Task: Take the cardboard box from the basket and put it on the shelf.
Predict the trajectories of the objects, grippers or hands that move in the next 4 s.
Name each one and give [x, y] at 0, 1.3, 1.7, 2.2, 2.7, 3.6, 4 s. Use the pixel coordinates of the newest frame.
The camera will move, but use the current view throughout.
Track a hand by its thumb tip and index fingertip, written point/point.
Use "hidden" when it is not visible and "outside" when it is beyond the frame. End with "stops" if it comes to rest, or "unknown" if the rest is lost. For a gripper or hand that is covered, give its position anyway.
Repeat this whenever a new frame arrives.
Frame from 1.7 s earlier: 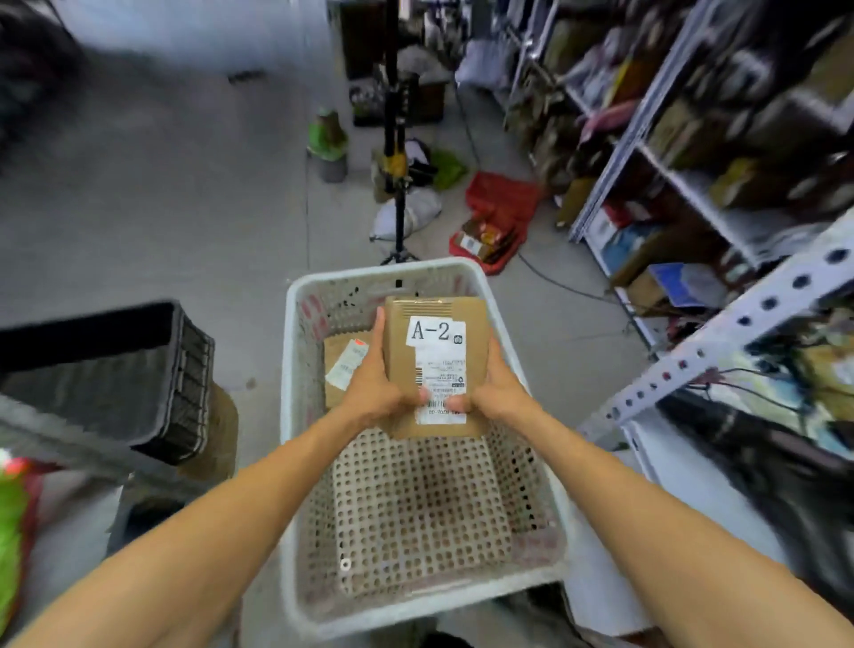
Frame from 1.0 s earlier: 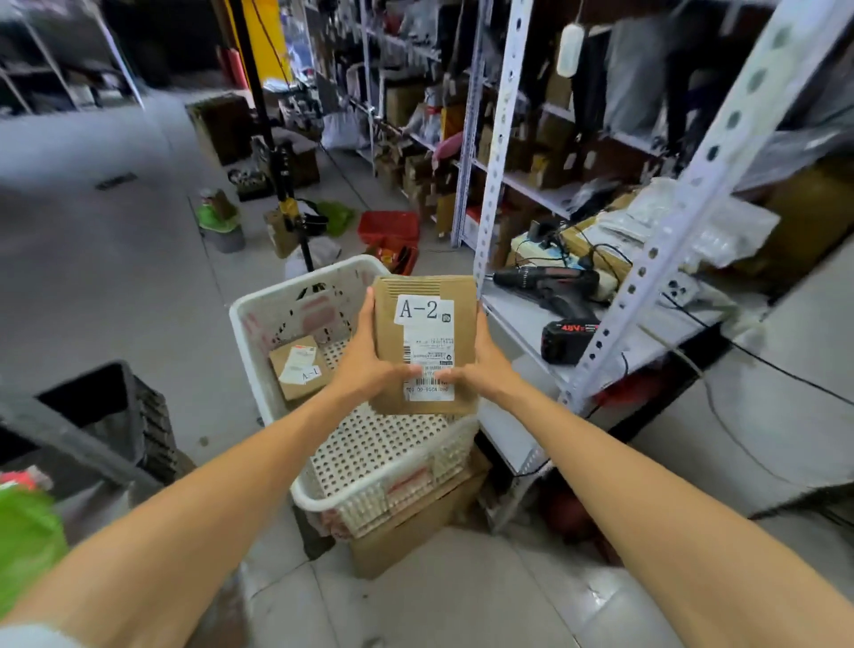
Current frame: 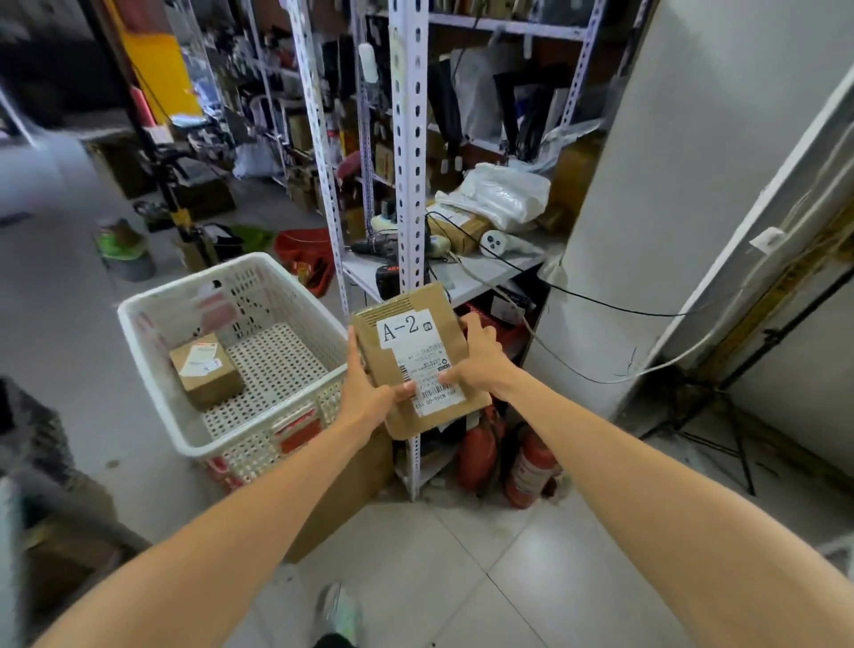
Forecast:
A-2 cardboard box with long label: [419, 359] outside outside outside outside outside outside
left hand: [416, 391]/[349, 328] outside outside outside outside outside outside
right hand: [438, 375]/[457, 325] outside outside outside outside outside outside

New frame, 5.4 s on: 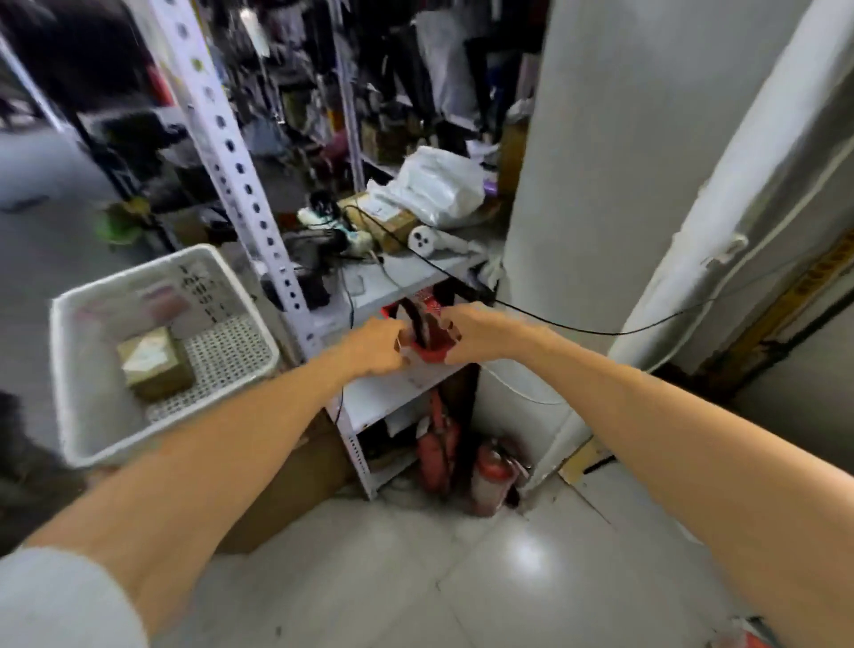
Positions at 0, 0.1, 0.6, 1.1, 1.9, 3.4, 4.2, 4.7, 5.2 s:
A-1 cardboard box with slanted red-marked label: [155, 363] [155, 363] [155, 363] [155, 363] [155, 363] [216, 381] [183, 330] [84, 219] [89, 289]
left hand: [405, 363]/[400, 349] [340, 387]/[334, 366] [73, 479]/[68, 452] [25, 379]/[25, 367] [122, 345]/[117, 342] [195, 373]/[180, 372] [159, 331]/[138, 318] [38, 232]/outside [18, 318]/outside
right hand: [447, 355]/[456, 339] [382, 370]/[385, 350] [106, 459]/[111, 423] [87, 358]/[91, 341] [148, 345]/[156, 340] [195, 375]/[228, 359] [163, 321]/[181, 305] [52, 224]/[98, 174] [52, 303]/[98, 238]

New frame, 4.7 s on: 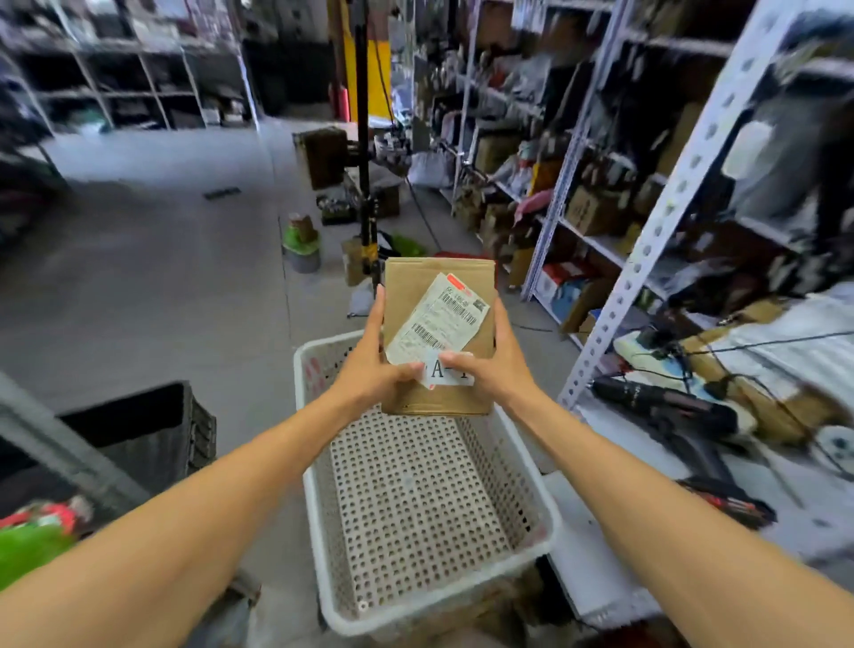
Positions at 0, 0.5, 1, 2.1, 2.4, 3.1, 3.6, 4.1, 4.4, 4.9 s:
A-1 cardboard box with slanted red-marked label: [438, 335] [540, 538] outside hidden hidden hidden hidden hidden hidden hidden
left hand: [424, 370]/[385, 287] [536, 636]/[462, 478] outside unknown
right hand: [441, 362]/[488, 297] [568, 605]/[607, 476] outside unknown

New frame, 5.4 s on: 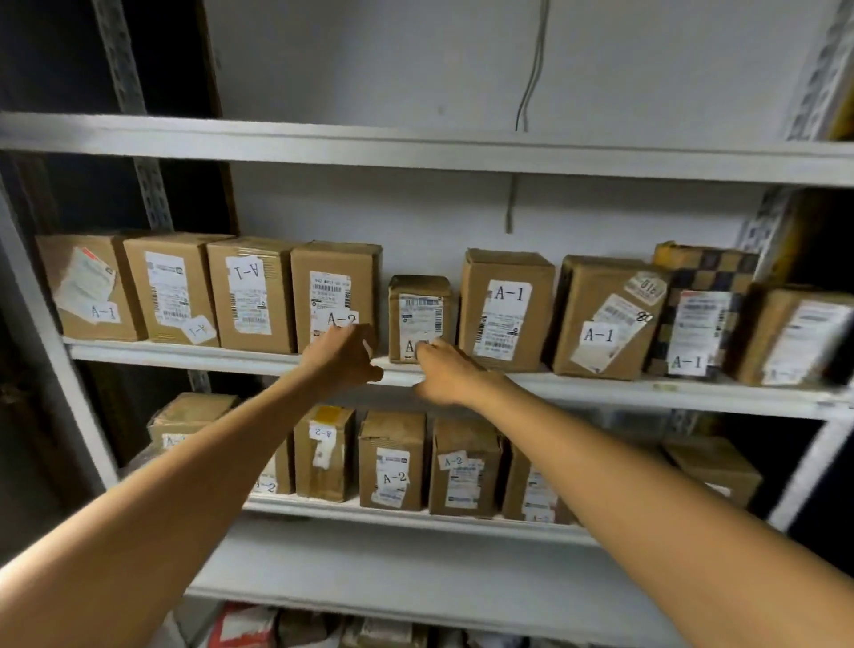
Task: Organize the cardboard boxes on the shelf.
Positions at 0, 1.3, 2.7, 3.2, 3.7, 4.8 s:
tall A-1 cardboard box: [506, 309] [506, 309] [518, 312] [515, 313] [562, 313] [583, 307]
A-1 cardboard box marked 0180: [608, 318] [608, 318] [601, 318] [601, 319] [646, 319] [671, 317]
blue checkered cardboard box: [699, 310] [731, 312] [748, 320] stops
short A-1 cardboard box with long white label: [794, 337] [823, 335] stops
left hand: [380, 371]/[378, 345] [731, 347]/[687, 297] [595, 266]/[574, 233] [542, 291]/[535, 254] [589, 288]/[576, 256] [342, 291]/[341, 228]
right hand: [413, 385]/[414, 358] [845, 335]/[845, 292] [627, 298]/[626, 250] [620, 299]/[600, 258] [673, 295]/[647, 259] [409, 310]/[402, 275]

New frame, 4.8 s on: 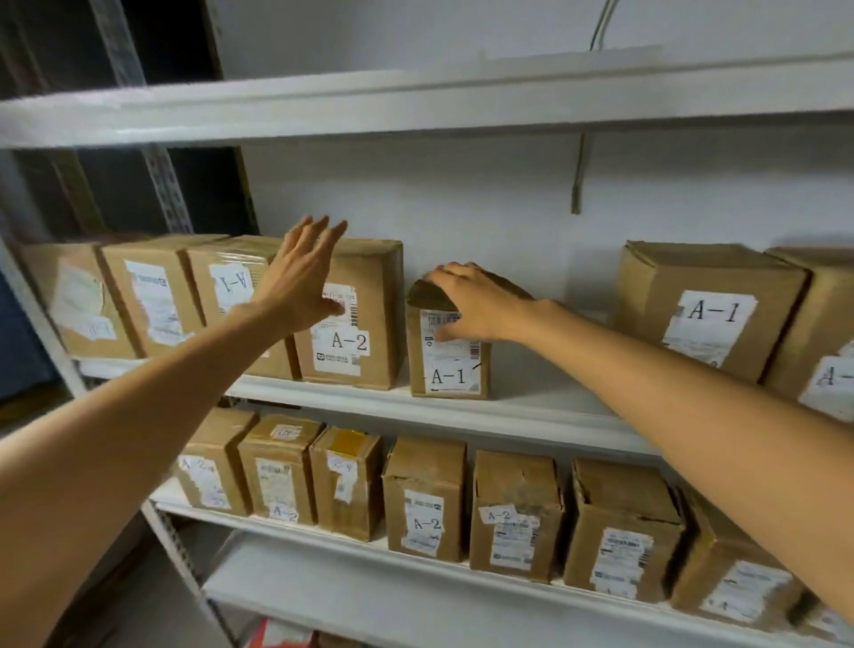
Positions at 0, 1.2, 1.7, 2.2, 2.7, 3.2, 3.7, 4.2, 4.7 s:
large A-2 cardboard box: [350, 314] [421, 327] [416, 326] [413, 334] [464, 404] outside outside outside outside
A-1 cardboard box with sticker at bottom: [825, 620] [825, 620] [825, 620] [825, 620] [825, 620] [825, 620] [825, 620] [851, 566] outside
small A-1 cardboard box: [451, 341] [557, 342] [563, 346] stops
left hand: [344, 308]/[341, 223] [435, 292]/[433, 245] [398, 321]/[365, 267] [385, 348]/[370, 278] [456, 434]/[397, 329] outside/[598, 558] outside/[824, 641] outside outside
right hand: [433, 333]/[425, 283] [558, 328]/[527, 288] [439, 317]/[442, 255] [443, 322]/[441, 275] [521, 374]/[498, 320] outside/[691, 547] outside outside outside

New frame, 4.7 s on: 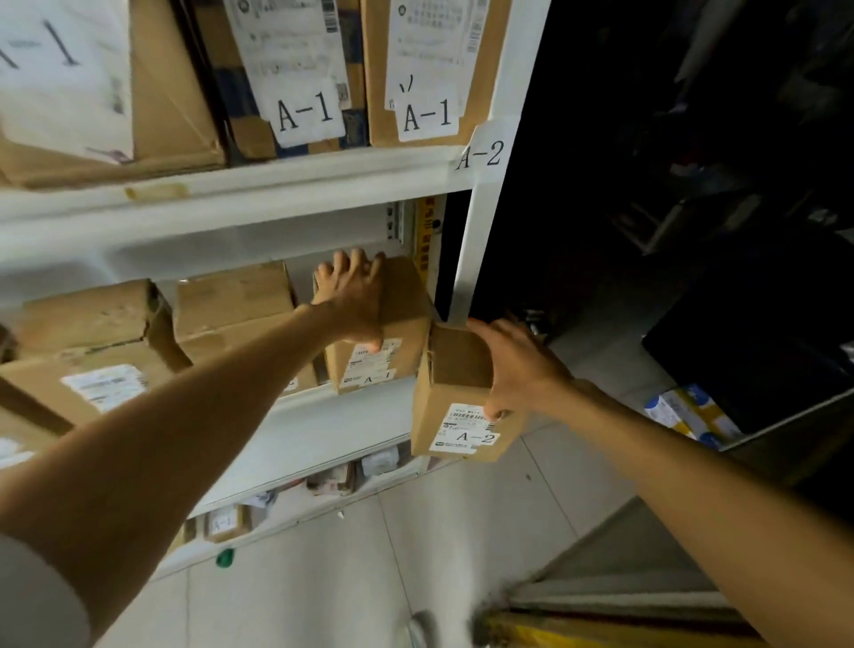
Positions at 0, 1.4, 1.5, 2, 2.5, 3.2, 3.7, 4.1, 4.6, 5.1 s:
large A-2 cardboard box: [467, 394] [347, 320] [320, 324] [291, 339] [291, 339] [291, 339] hidden hidden hidden hidden
A-1 cardboard box with sticker at bottom: [376, 325] [133, 386] [86, 409] hidden hidden outside hidden hidden hidden hidden
left hand: [380, 347]/[383, 252] [95, 427]/[77, 237] [31, 453]/[6, 247] unknown
right hand: [489, 415]/[471, 320] [285, 301]/[282, 292] [202, 325]/[226, 346] unknown

